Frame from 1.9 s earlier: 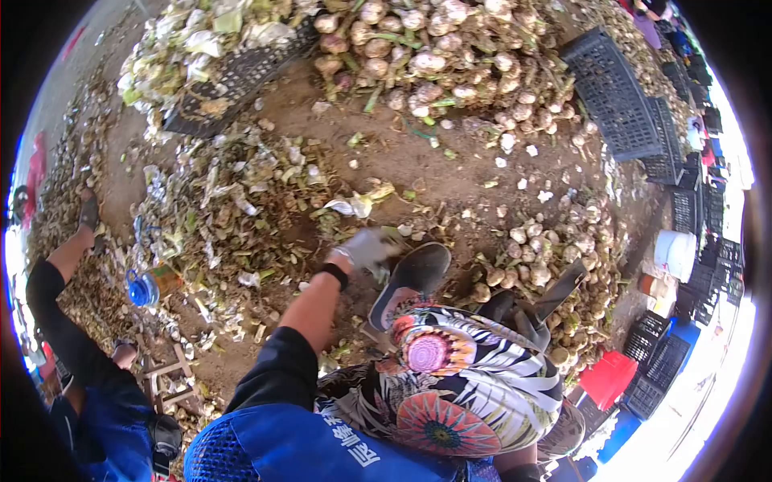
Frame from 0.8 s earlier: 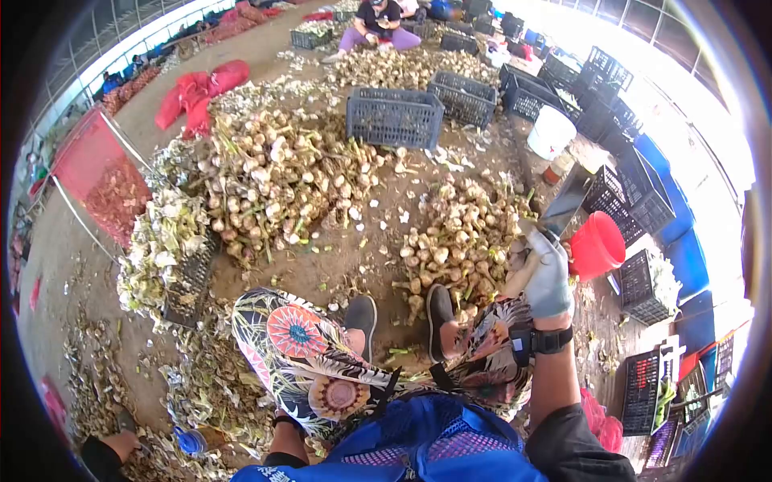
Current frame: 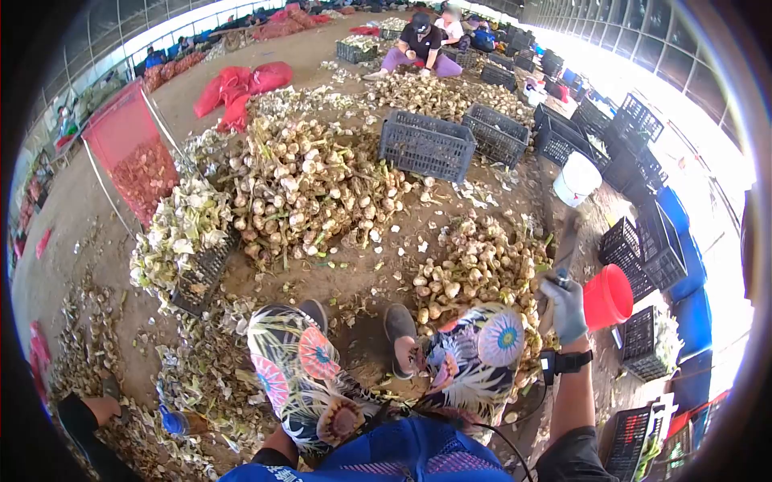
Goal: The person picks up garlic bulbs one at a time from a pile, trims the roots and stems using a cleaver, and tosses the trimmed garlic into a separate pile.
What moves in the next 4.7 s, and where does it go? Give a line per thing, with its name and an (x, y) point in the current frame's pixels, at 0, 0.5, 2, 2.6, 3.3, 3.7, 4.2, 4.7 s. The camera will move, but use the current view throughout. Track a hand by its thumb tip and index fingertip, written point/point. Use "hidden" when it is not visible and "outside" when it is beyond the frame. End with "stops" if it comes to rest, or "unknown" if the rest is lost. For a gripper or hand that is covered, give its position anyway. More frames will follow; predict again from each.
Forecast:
steel cleaver: (566, 245) (426, 203) (411, 222) (413, 239) (387, 214) (385, 209) (373, 236) (379, 242)
garlic bulb: hidden hidden hidden (356, 232) (382, 203) (395, 207) (385, 225) (378, 239)
left hand: (333, 382)/(332, 379) (318, 389)/(318, 389) (362, 227)/(369, 224) (353, 241)/(355, 224) (387, 209)/(385, 204) (384, 221)/(386, 199) (382, 234)/(380, 223) (374, 249)/(379, 249)
right hand: (544, 280)/(541, 275) (426, 229)/(425, 227) (410, 234)/(415, 232) (403, 252)/(403, 252) (391, 227)/(394, 222) (404, 224)/(405, 213) (397, 249)/(397, 242) (395, 256)/(395, 252)

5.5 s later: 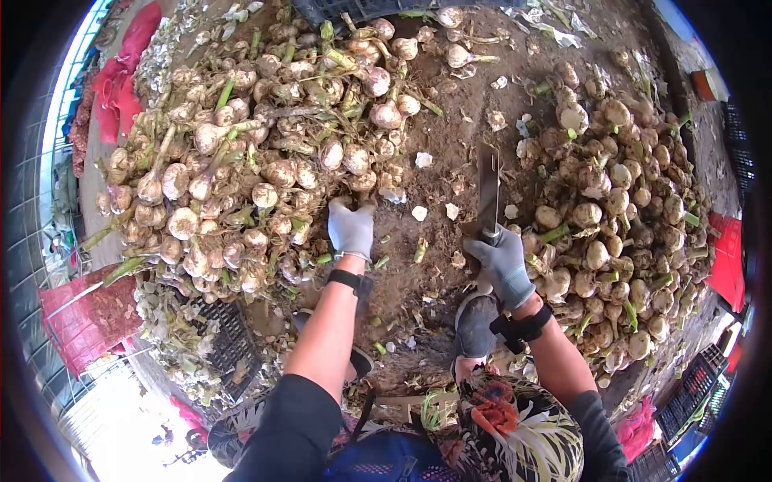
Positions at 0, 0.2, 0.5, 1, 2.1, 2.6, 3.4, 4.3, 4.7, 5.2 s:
steel cleaver: (489, 190) (483, 187) (467, 187) (401, 274) (473, 213) (500, 201) (399, 290) (427, 252) (441, 228) (482, 208)
garlic bulb: (361, 183) (372, 185) (417, 247) (419, 252) hidden hidden hidden hidden hidden hidden
garlic bulb: (355, 159) (355, 159) (355, 159) (355, 159) (354, 151) (433, 250) (415, 261) (405, 294) (591, 298) hidden
garlic bulb: hidden hidden hidden hidden hidden (338, 217) (338, 217) (338, 217) (338, 217) (414, 260)
left hand: (371, 204)/(353, 198) (384, 211)/(375, 204) (431, 269)/(428, 233) (424, 287)/(411, 250) (369, 176)/(372, 153) (436, 265)/(414, 224) (418, 299)/(405, 252) (413, 320)/(419, 300) (476, 293)/(487, 240) (405, 268)/(410, 234)
right hand: (463, 244)/(462, 233) (461, 237)/(460, 227) (437, 247)/(435, 229) (454, 282)/(450, 271) (463, 265)/(462, 258) (454, 252)/(451, 236) (454, 294)/(449, 281) (443, 286)/(446, 264) (459, 283)/(455, 279) (448, 264)/(444, 253)

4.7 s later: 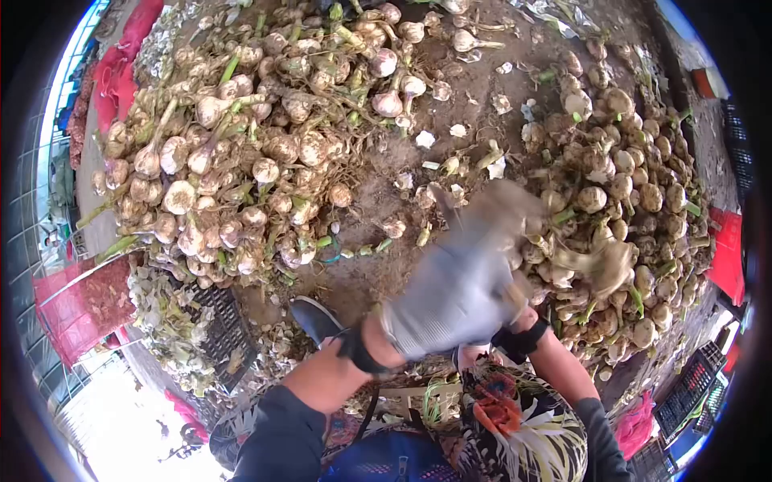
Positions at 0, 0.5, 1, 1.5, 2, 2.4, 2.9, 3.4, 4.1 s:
steel cleaver: (446, 207) (490, 186) (422, 244) (393, 284) (451, 228) (455, 213) (516, 177) (500, 175) (469, 213)
garlic bulb: (339, 194) (421, 236) (408, 267) (409, 257) (417, 279) (520, 260) hidden hidden hidden
garlic bulb: (387, 104) (387, 104) (387, 104) (387, 104) (387, 104) (387, 104) (416, 125) (447, 220) (447, 277)
left hand: (490, 265)/(503, 206) (410, 246)/(417, 209) (428, 285)/(415, 246) (420, 285)/(404, 251) (435, 294)/(420, 261) (491, 305)/(521, 277) (417, 138)/(413, 112) (468, 250)/(455, 211) (468, 308)/(461, 255)
right hand: (465, 264)/(461, 260) (456, 242)/(451, 231) (444, 282)/(444, 257) (448, 298)/(441, 275) (463, 267)/(464, 251) (458, 276)/(458, 270) (484, 224)/(481, 215) (471, 232)/(471, 220) (481, 252)/(484, 240)

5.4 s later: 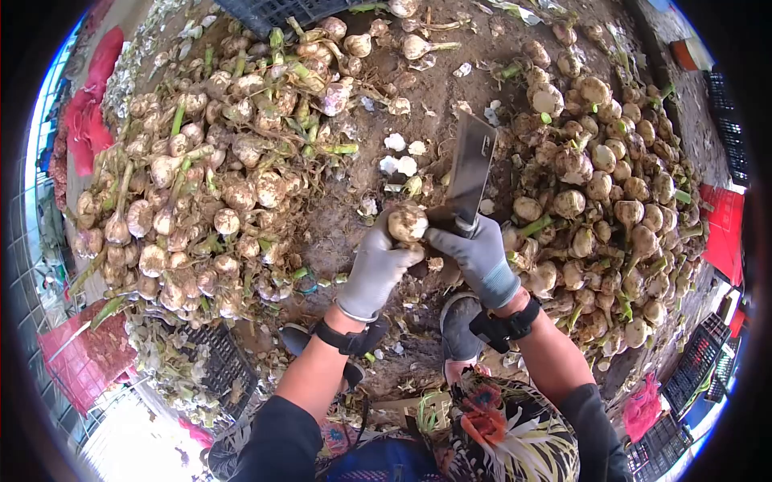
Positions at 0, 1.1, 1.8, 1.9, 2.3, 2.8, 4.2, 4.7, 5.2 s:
steel cleaver: (470, 166) (370, 299) (441, 230) (412, 246) (425, 229) (441, 207) (414, 259) (430, 247) (462, 216)
garlic bulb: (408, 223) (377, 280) (373, 284) (382, 280) (627, 194) hidden hidden hidden hidden
purplish garlic bulb: (337, 96) (337, 96) (337, 96) (337, 96) (337, 96) (400, 187) (388, 299) (378, 254) hidden
left hand: (422, 247)/(420, 218) (391, 318)/(382, 276) (388, 312)/(393, 305) (394, 310)/(400, 302) (497, 175)/(519, 114) (416, 222)/(407, 166) (397, 327)/(405, 325) (406, 270)/(401, 236) (282, 92)/(262, 62)
right hand: (436, 226)/(432, 213) (435, 297)/(426, 280) (434, 286)/(434, 271) (427, 286)/(429, 275) (439, 280)/(441, 272) (443, 243)/(444, 228) (440, 293)/(437, 284) (432, 302)/(435, 300) (446, 269)/(447, 266)

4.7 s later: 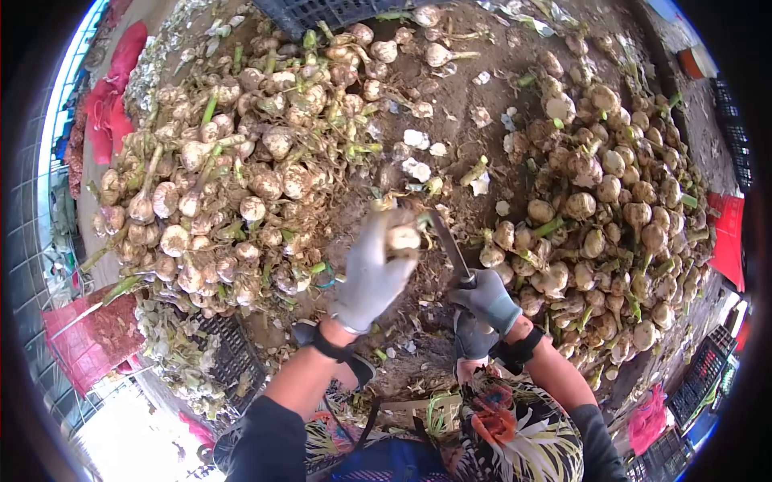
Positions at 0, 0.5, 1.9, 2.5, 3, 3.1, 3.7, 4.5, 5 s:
steel cleaver: (448, 245) (480, 215) (455, 211) (388, 303) (445, 241) (428, 257) (490, 232) (384, 298) (432, 247)
garlic bulb: hidden hidden (404, 275) (401, 277) (416, 307) (407, 302) (641, 251) hidden hidden
garlic bulb: hidden hidden (390, 229) (390, 229) (390, 229) (390, 229) (395, 247) (403, 271) (410, 312)
left hand: (427, 259)/(424, 226) (314, 89)/(294, 61) (424, 295)/(407, 253) (404, 310)/(392, 264) (434, 327)/(424, 290) (418, 320)/(419, 301) (427, 256)/(404, 209) (413, 306)/(390, 257) (422, 324)/(422, 290)
right hand: (448, 297)/(451, 296) (463, 265)/(464, 263) (421, 271)/(416, 251) (446, 298)/(437, 285) (457, 283)/(460, 266) (443, 296)/(445, 275) (468, 282)/(467, 271) (439, 305)/(436, 293) (447, 294)/(448, 277)

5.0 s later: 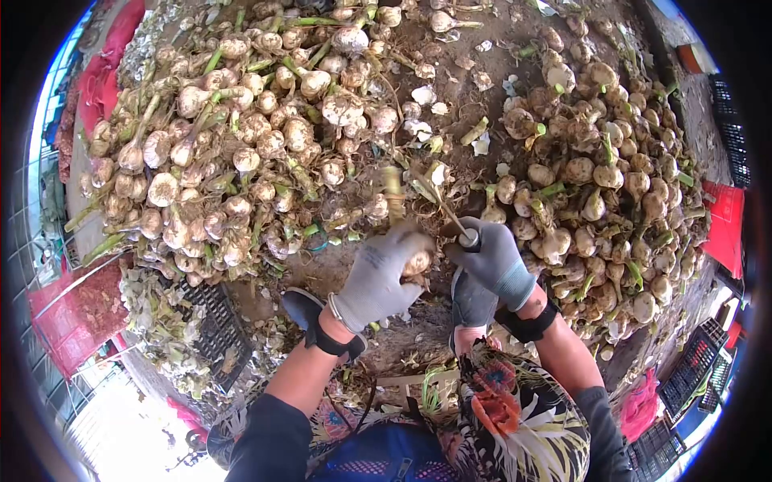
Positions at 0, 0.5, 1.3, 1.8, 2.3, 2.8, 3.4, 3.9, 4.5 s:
steel cleaver: (434, 199) (448, 209) (384, 256) (431, 215) (436, 219) (459, 205) (455, 213) (484, 156) outside
garlic bulb: (414, 260) (645, 257) hidden hidden hidden hidden hidden hidden hidden
garlic bulb: (376, 207) (376, 207) (393, 229) (405, 258) (539, 247) hidden hidden hidden hidden
garlic bulb: (338, 218) (338, 218) (338, 218) (338, 218) (338, 218) (343, 223) (334, 111) outside outside
left hand: (425, 277)/(426, 238) (561, 280)/(597, 219) (388, 258)/(378, 230) (422, 275)/(416, 243) (516, 310)/(550, 277) (352, 240)/(344, 211) (360, 108)/(357, 108) outside outside
right hand: (450, 248)/(450, 231) (459, 250)/(453, 249) (439, 263)/(436, 247) (448, 253)/(450, 238) (444, 272)/(447, 266) (452, 255)/(453, 251) (446, 257)/(447, 252) (466, 197)/(465, 189) outside

